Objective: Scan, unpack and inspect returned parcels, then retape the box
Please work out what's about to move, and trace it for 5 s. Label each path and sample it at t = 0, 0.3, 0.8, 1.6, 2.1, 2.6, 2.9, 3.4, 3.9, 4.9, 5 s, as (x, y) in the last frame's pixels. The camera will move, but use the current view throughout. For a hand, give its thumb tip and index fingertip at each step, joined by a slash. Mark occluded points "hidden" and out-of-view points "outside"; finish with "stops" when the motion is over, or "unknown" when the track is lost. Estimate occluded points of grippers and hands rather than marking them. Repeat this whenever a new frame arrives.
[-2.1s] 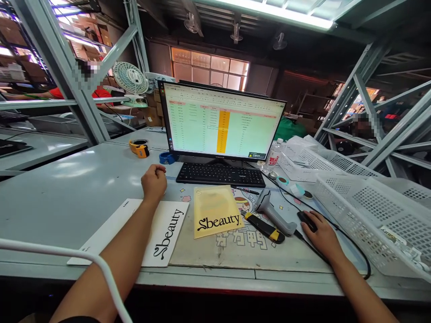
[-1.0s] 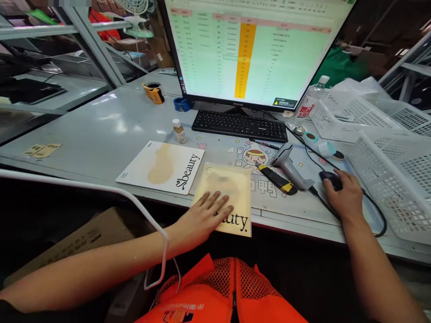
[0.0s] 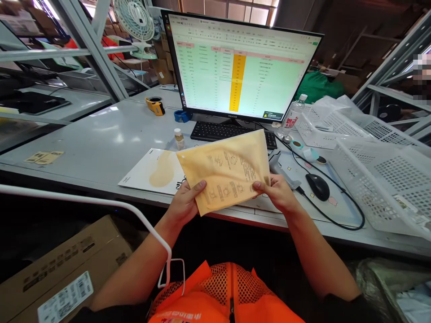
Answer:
yellow Sbeauty pouch: (226, 170) (223, 170) (221, 185) (224, 186) (222, 186) stops
black wired mouse: (317, 187) (317, 187) (317, 187) (317, 187) (313, 185) (313, 181) stops
left hand: (208, 180)/(212, 169) (205, 178)/(209, 167) (222, 205)/(230, 191) (226, 191)/(222, 172) (230, 199)/(228, 168) (227, 146)/(223, 142) (214, 136)/(209, 129) (210, 138)/(200, 129) stops
right hand: (255, 181)/(250, 185) (263, 176)/(254, 188) (292, 160)/(289, 157) (324, 184)/(327, 174) (309, 187)/(313, 175) (308, 182)/(311, 173) stops

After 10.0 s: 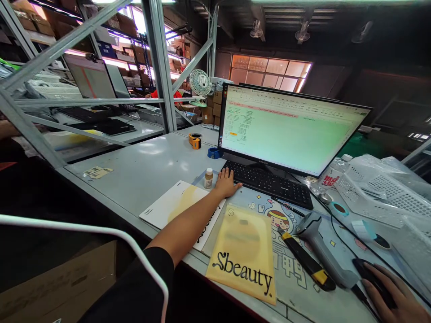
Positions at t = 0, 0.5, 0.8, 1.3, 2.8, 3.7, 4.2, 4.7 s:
black wired mouse: (376, 284) (375, 284) (375, 283) (379, 287) (377, 284) (387, 298) (398, 322) hidden

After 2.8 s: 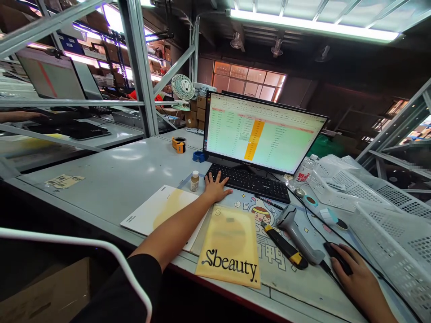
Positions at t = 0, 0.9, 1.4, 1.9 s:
yellow Sbeauty pouch: (230, 243) (230, 243) (224, 252) hidden
black wired mouse: (338, 258) (343, 266) (348, 280) hidden
right hand: (333, 257)/(330, 245) (339, 247)/(341, 236) (230, 286)/(222, 258) unknown

